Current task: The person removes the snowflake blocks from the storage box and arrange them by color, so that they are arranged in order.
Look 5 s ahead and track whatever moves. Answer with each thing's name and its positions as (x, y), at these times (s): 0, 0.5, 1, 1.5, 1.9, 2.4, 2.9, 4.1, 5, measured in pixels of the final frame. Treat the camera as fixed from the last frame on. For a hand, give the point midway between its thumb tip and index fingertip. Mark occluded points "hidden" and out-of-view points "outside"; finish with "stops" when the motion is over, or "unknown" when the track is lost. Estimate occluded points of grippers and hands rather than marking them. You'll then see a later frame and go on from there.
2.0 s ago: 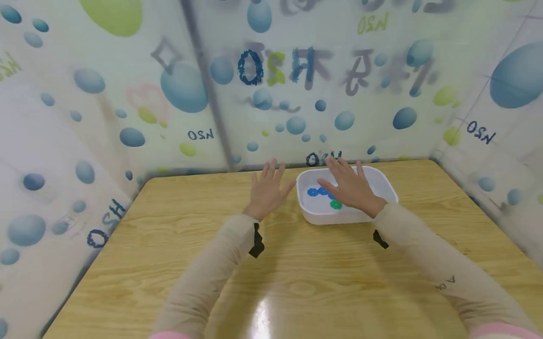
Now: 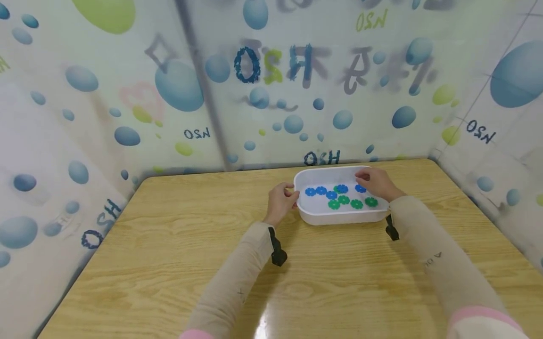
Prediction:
blue snowflake block: (361, 188) (361, 188) (359, 187) (355, 190) (355, 191) (355, 190) (347, 179) (314, 235) (308, 242)
right hand: (352, 178) (351, 183) (352, 186) (350, 189) (350, 192) (349, 189) (341, 177) (309, 231) (304, 238)

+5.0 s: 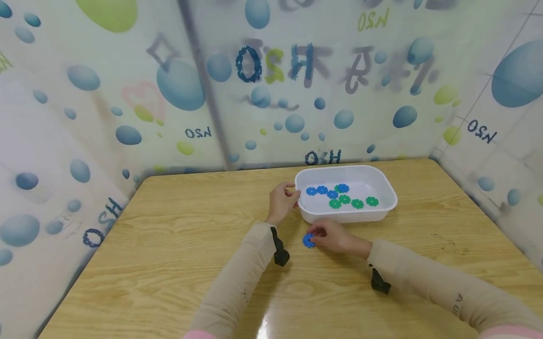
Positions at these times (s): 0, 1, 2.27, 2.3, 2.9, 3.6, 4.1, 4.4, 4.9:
right hand: (305, 237) (306, 237) (324, 174) (325, 173) (331, 181) (327, 192) stops

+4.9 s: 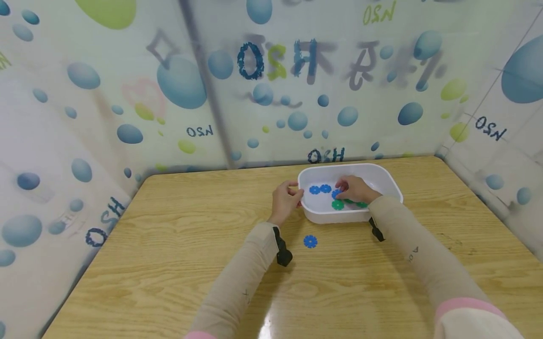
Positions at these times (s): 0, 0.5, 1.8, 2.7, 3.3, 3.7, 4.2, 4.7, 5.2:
blue snowflake block: (337, 195) (335, 195) (331, 202) (329, 242) stops
right hand: (332, 193) (329, 191) (326, 199) (324, 236) (321, 236) (321, 235) (320, 236) (321, 235) (324, 233)

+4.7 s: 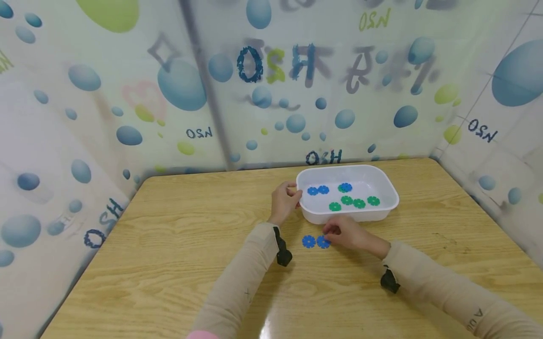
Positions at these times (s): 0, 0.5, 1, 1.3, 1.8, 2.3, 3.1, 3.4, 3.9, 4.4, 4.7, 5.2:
right hand: (320, 235) (322, 233) (330, 201) (333, 179) (338, 175) (341, 179) (342, 182) (341, 185) (340, 187) (340, 187) (341, 187) (345, 188)

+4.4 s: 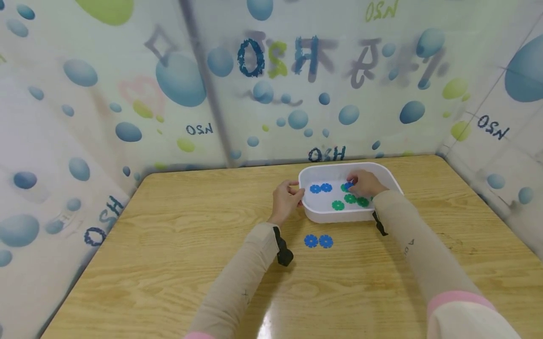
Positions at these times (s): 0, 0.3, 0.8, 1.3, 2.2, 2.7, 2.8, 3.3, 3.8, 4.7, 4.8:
blue snowflake block: (349, 186) (349, 185) (352, 189) (350, 186) (348, 188) (348, 195) (348, 198) (346, 220) (345, 238) stops
right hand: (344, 185) (344, 185) (348, 186) (348, 184) (346, 185) (346, 191) (345, 194) (342, 216) (341, 232) stops

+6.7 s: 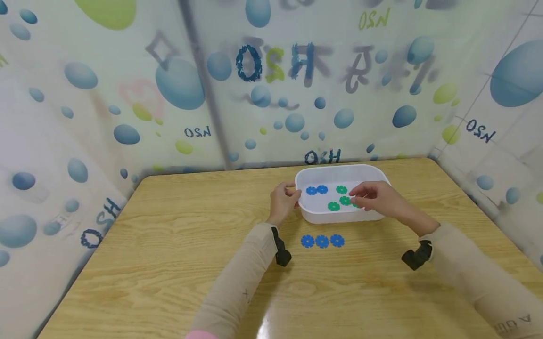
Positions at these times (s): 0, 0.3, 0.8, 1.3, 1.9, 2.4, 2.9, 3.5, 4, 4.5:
right hand: (346, 200) (347, 190) (346, 194) (348, 198) (348, 199) (334, 186) (320, 182) (319, 173) (319, 179) (314, 185)

